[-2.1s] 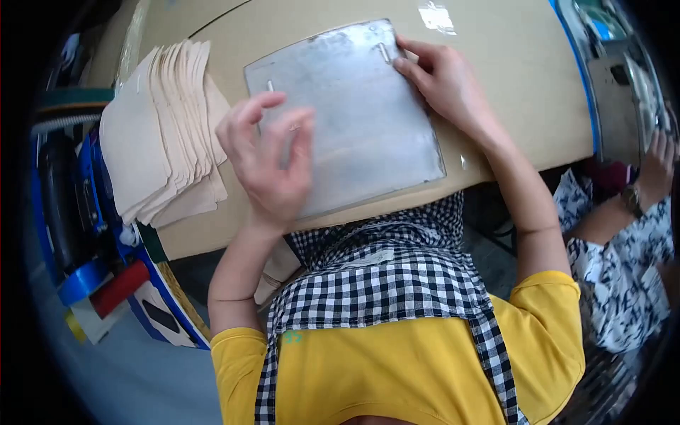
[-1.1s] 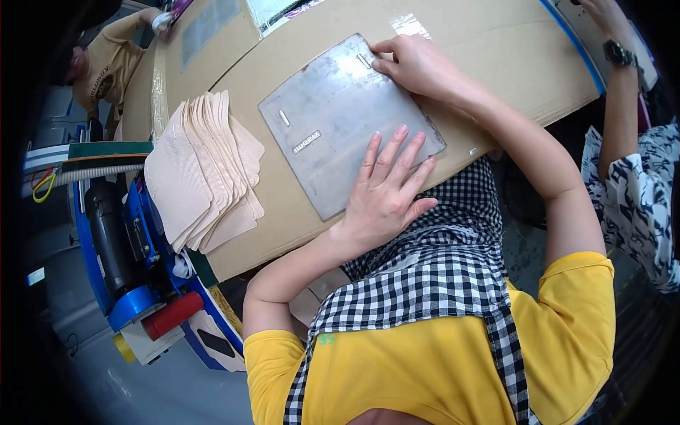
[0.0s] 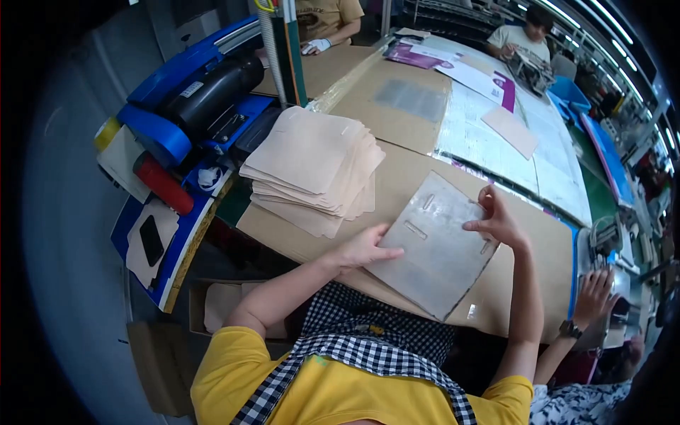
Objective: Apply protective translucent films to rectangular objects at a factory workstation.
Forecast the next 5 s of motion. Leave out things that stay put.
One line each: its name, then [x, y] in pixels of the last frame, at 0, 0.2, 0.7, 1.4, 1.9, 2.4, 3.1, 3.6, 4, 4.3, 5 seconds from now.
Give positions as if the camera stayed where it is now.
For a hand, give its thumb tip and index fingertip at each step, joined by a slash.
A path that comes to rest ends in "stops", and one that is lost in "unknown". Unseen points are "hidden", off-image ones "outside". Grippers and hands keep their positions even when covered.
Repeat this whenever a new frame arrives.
beige panel with translucent film: [438, 245] [456, 178] hidden hidden hidden hidden hidden hidden hidden hidden hidden
beige fabric panel: [303, 149] [303, 149] [304, 147] [417, 239] stops
translucent film sheet: [410, 99] [410, 99] [410, 99] [410, 98] [411, 97] [414, 99] [487, 90] [425, 231] [420, 245] [412, 230] [409, 226]
left hand: [400, 242]/[396, 222] [429, 178]/[430, 177] [336, 155]/[332, 155] [421, 261]/[433, 242] [430, 268]/[446, 248] [437, 262]/[446, 244] [411, 194]/[421, 171] [401, 179]/[408, 169] [390, 201]/[388, 190] [390, 199]/[387, 186] [388, 206]/[387, 192]
right hand: [464, 229]/[478, 206] [508, 174]/[534, 139] [439, 243]/[435, 227] [484, 250]/[494, 231] [434, 113]/[455, 118] [439, 110]/[461, 115] [506, 51]/[511, 46] [499, 244]/[506, 229] [476, 254]/[484, 241] [468, 247]/[475, 237] [465, 250]/[472, 240]

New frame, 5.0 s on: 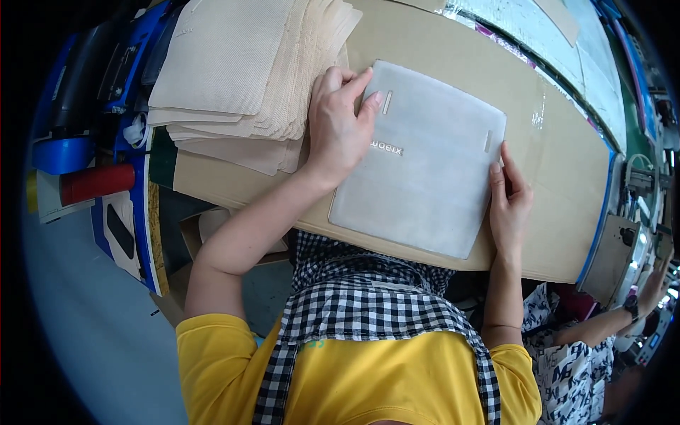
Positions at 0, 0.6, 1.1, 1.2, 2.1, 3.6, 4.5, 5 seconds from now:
beige fabric panel: [418, 159] [418, 159] [418, 159] [418, 159] [469, 113] hidden hidden hidden
translucent film sheet: [418, 159] [421, 160] [416, 166] [419, 161] [469, 114] hidden hidden hidden
beige fabric panel: [218, 55] [218, 55] [218, 55] [218, 55] [218, 55] [432, 166] [422, 164] [422, 164]
translucent film sheet: hidden hidden hidden hidden hidden [557, 15] [569, 71] [426, 188]
left hand: [374, 97]/[370, 76] [374, 96]/[368, 71] [381, 105]/[378, 77] [419, 117]/[425, 61] [414, 135]/[414, 114] [431, 154]/[447, 131] outside [383, 115]/[383, 99]
right hand: [495, 166]/[503, 148] [493, 167]/[499, 150] [484, 169]/[493, 153] [489, 162]/[497, 146] [553, 106]/[607, 71] [581, 76]/[579, 77] [615, 153]/[611, 159] [513, 202]/[519, 179]

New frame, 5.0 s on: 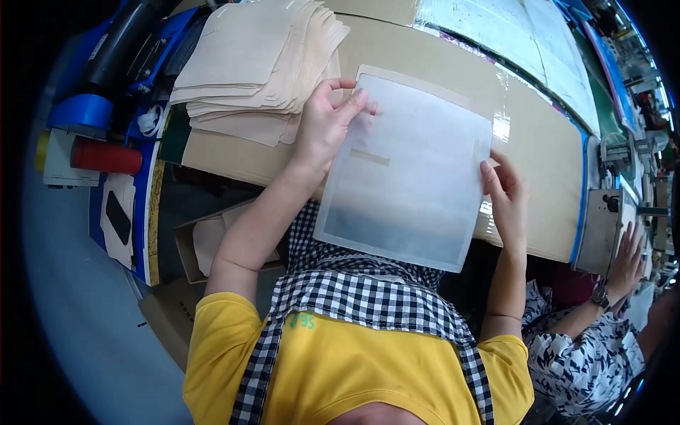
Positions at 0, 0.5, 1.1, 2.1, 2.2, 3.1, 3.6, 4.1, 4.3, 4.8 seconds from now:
beige fabric panel: [420, 85] [420, 85] [420, 85] [420, 85] [420, 85] [403, 151] [400, 153] [423, 160] [404, 136] [458, 148]
translucent film sheet: [407, 172] [406, 145] [404, 153] [396, 154] [395, 154] [377, 155] [377, 157] [408, 163] [385, 135] [451, 145]
left hand: [364, 95]/[365, 88] [363, 85]/[353, 71] [361, 94]/[355, 79] [354, 97]/[349, 76] [353, 95]/[350, 75] [440, 98]/[448, 93] [442, 102]/[449, 98] [457, 186]/[472, 115] [423, 215]/[446, 182] [388, 173]/[391, 152]
right hand: [484, 165]/[487, 149] [471, 125]/[478, 114] [463, 133]/[471, 122] [459, 136]/[466, 126] [458, 137]/[465, 125] [462, 107]/[469, 114] [462, 108]/[471, 112] [449, 103]/[460, 90] [430, 104]/[442, 90] [503, 105]/[508, 77]

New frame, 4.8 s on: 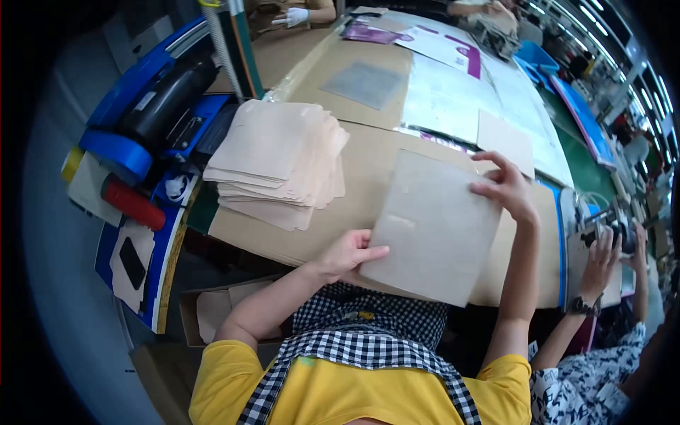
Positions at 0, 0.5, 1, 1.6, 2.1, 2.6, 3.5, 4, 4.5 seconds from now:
beige fabric panel: [433, 226] [295, 42] hidden hidden hidden hidden hidden hidden hidden
translucent film sheet: [433, 226] [297, 42] hidden hidden hidden hidden hidden hidden hidden
beige fabric panel: [260, 138] [260, 138] [350, 193] [403, 236] stops
translucent film sheet: [364, 84] [364, 84] [364, 84] [362, 84] [360, 84] [369, 55] [410, 243] [401, 230] [398, 225]
left hand: [382, 252]/[384, 237] [302, 68]/[294, 64] [374, 185]/[374, 176] [370, 186]/[378, 174] [380, 184]/[389, 163] [387, 188]/[395, 168] [383, 197]/[379, 181] [374, 193]/[366, 178] [372, 199]/[368, 184]
right hand: [470, 186]/[474, 161] [508, 201]/[504, 191] [414, 221]/[404, 212] [468, 212]/[465, 199] [390, 104]/[397, 97] [399, 50]/[401, 49] [474, 235]/[479, 221] [455, 220]/[463, 209] [452, 226]/[460, 215]

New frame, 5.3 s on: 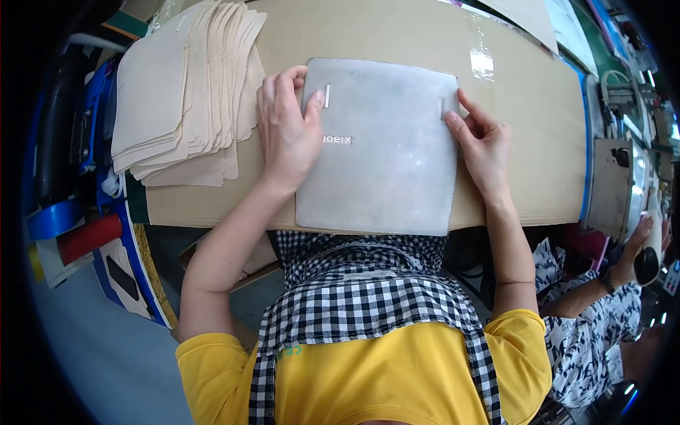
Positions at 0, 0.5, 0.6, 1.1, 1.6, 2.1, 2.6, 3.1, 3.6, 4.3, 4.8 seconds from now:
beige fabric panel: [379, 147] [391, 147] [388, 149] [391, 152] [386, 147] [380, 153] [413, 124] outside hidden hidden hidden
translucent film sheet: [379, 147] [378, 140] [371, 140] [383, 145] [378, 141] [376, 139] [419, 95] outside hidden hidden hidden
beige fabric panel: [151, 85] [151, 85] [151, 85] [151, 85] [151, 85] [151, 85] [151, 85] [151, 85] [276, 93] [388, 143] [381, 140]
left hand: [317, 97]/[305, 71] [405, 231]/[415, 206] [412, 269]/[429, 243] [408, 253]/[424, 223] [411, 254]/[427, 223] [411, 221]/[434, 179] [364, 143]/[359, 125] outside/[179, 5] [315, 76]/[317, 66] [388, 170]/[391, 124] [339, 165]/[342, 129]
right hand: [450, 117]/[459, 100] [445, 108]/[453, 91] [448, 99]/[455, 85] [445, 107]/[449, 90] [444, 103]/[452, 96] [408, 86]/[431, 61] [501, 55]/[537, 11] [471, 167]/[491, 109] [423, 122]/[391, 105] [520, 124]/[511, 120] [498, 187]/[497, 169]

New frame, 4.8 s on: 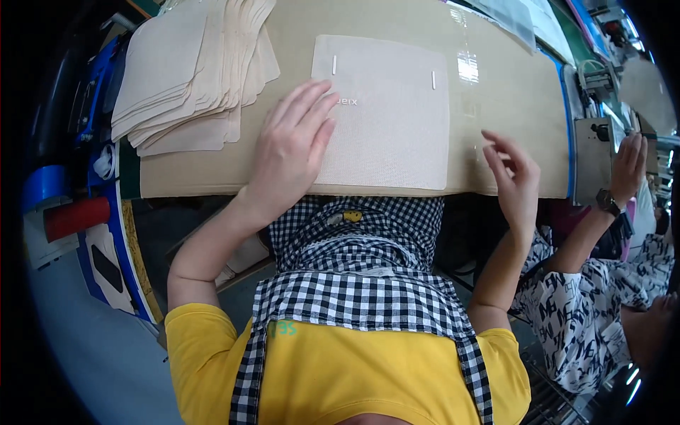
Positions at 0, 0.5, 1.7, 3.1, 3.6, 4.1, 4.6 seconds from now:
translucent film sheet: [505, 16] [505, 16] [395, 137] [376, 116] [377, 117] [380, 114] [381, 120]
left hand: [337, 129]/[340, 97] [290, 150]/[289, 123] [327, 53]/[332, 43] [318, 69]/[309, 54] [319, 70]/[307, 51] [326, 61]/[325, 44] [411, 54]/[415, 48]
right hand: [486, 154]/[484, 138] [480, 39]/[482, 30] [505, 134]/[514, 97] [443, 85]/[446, 72] [442, 86]/[445, 73] [436, 87]/[438, 74] [440, 70]/[448, 68]

